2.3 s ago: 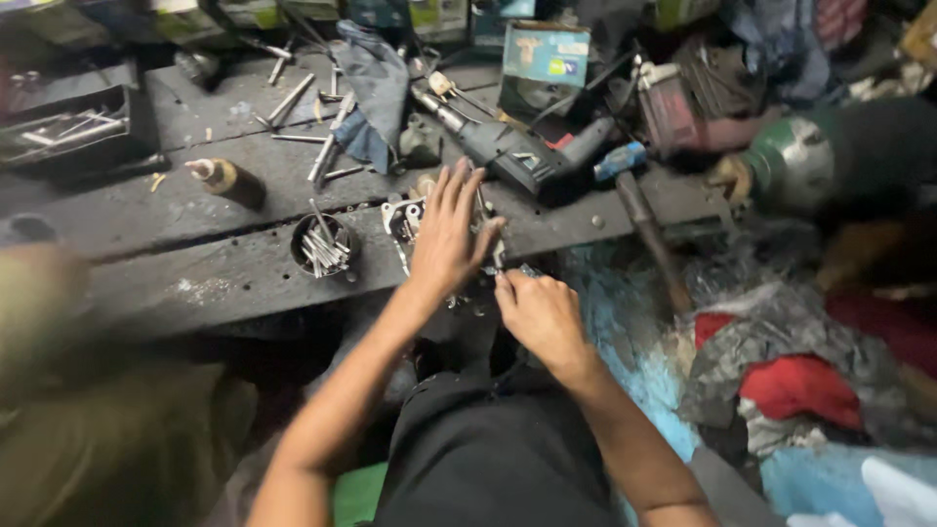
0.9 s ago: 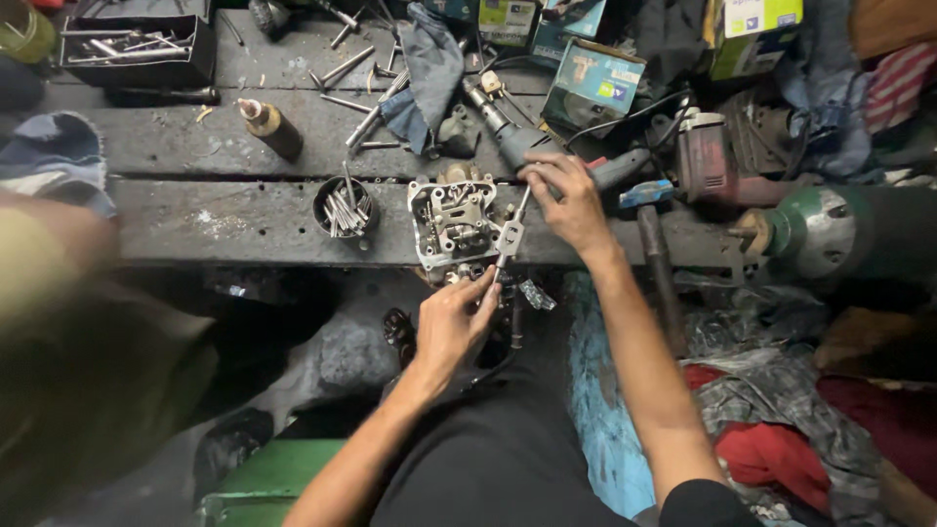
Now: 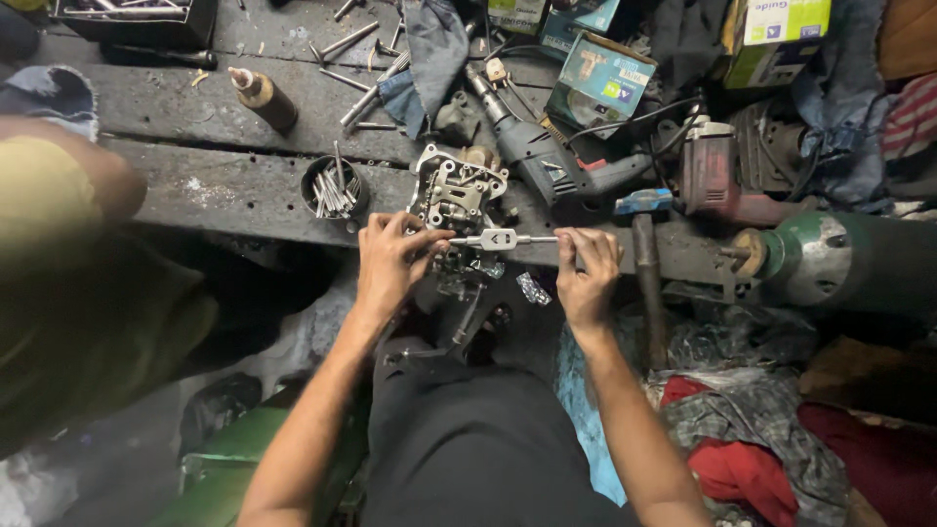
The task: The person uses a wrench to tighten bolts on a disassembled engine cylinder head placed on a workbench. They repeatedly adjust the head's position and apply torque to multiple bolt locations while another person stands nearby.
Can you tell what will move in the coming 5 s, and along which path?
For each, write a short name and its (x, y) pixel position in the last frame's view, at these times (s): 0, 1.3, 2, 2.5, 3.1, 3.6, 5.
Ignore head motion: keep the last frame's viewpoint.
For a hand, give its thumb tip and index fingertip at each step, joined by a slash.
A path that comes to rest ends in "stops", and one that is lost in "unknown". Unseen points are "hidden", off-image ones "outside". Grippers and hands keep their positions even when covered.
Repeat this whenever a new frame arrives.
silver tap wrench: (499, 239) (497, 255) (496, 245) (483, 228) (481, 233) (483, 230) (482, 242)
left hand: (445, 249)/(448, 233) (465, 212)/(483, 200) (493, 192)/(522, 180) (474, 301)/(473, 266) (458, 305)/(453, 274) (412, 278)/(426, 240) (449, 187)/(449, 172)
right hand: (562, 234)/(560, 231) (521, 314)/(524, 306) (481, 304)/(484, 309) (511, 152)/(512, 132) (502, 161)/(504, 158) (549, 195)/(546, 202) (512, 290)/(519, 289)

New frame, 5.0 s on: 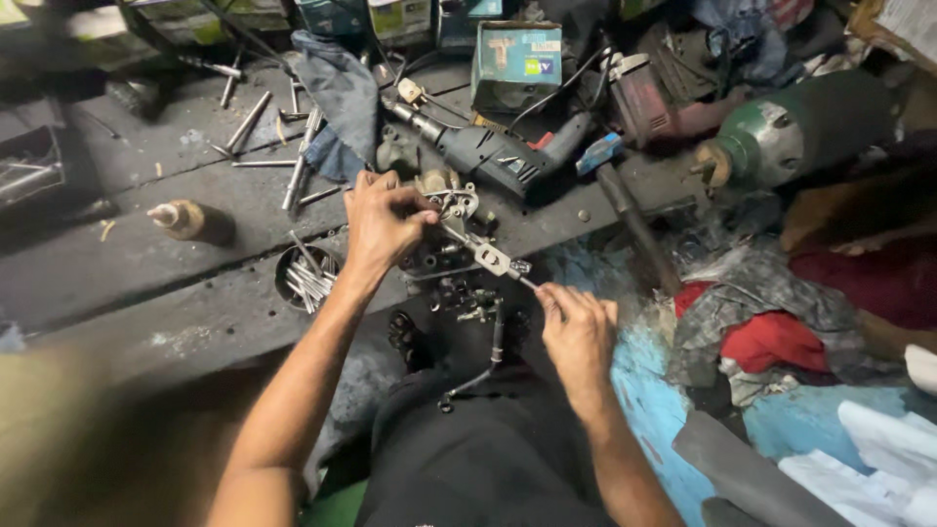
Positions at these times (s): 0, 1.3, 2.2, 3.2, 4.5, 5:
left hand: (438, 221)/(432, 207) (503, 311)/(490, 293) (437, 285)/(447, 252) (438, 200)/(434, 187) (496, 318)/(482, 291) (418, 268)/(415, 254)
right hand: (542, 292)/(546, 288) (472, 164)/(476, 160) (577, 233)/(570, 238) (547, 300)/(545, 296) (480, 164)/(485, 163) (556, 245)/(559, 251)

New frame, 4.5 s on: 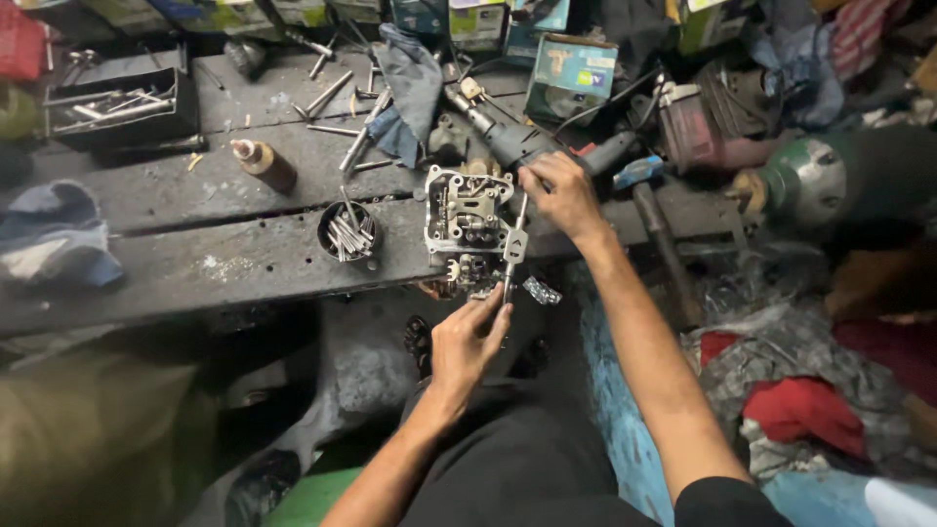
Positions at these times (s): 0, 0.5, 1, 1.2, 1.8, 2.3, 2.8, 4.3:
left hand: (510, 307)/(501, 280) (448, 251)/(448, 238) (521, 197)/(536, 192) (535, 204)/(559, 184) (483, 291)/(481, 270) (459, 249)/(464, 233) (552, 182)/(542, 194) (524, 270)/(506, 232)
right hand: (520, 169)/(525, 170) (579, 254)/(582, 261) (483, 311)/(491, 323) (477, 298)/(488, 313) (550, 173)/(546, 181) (581, 245)/(575, 249) (529, 267)/(518, 238) (510, 197)/(511, 193)

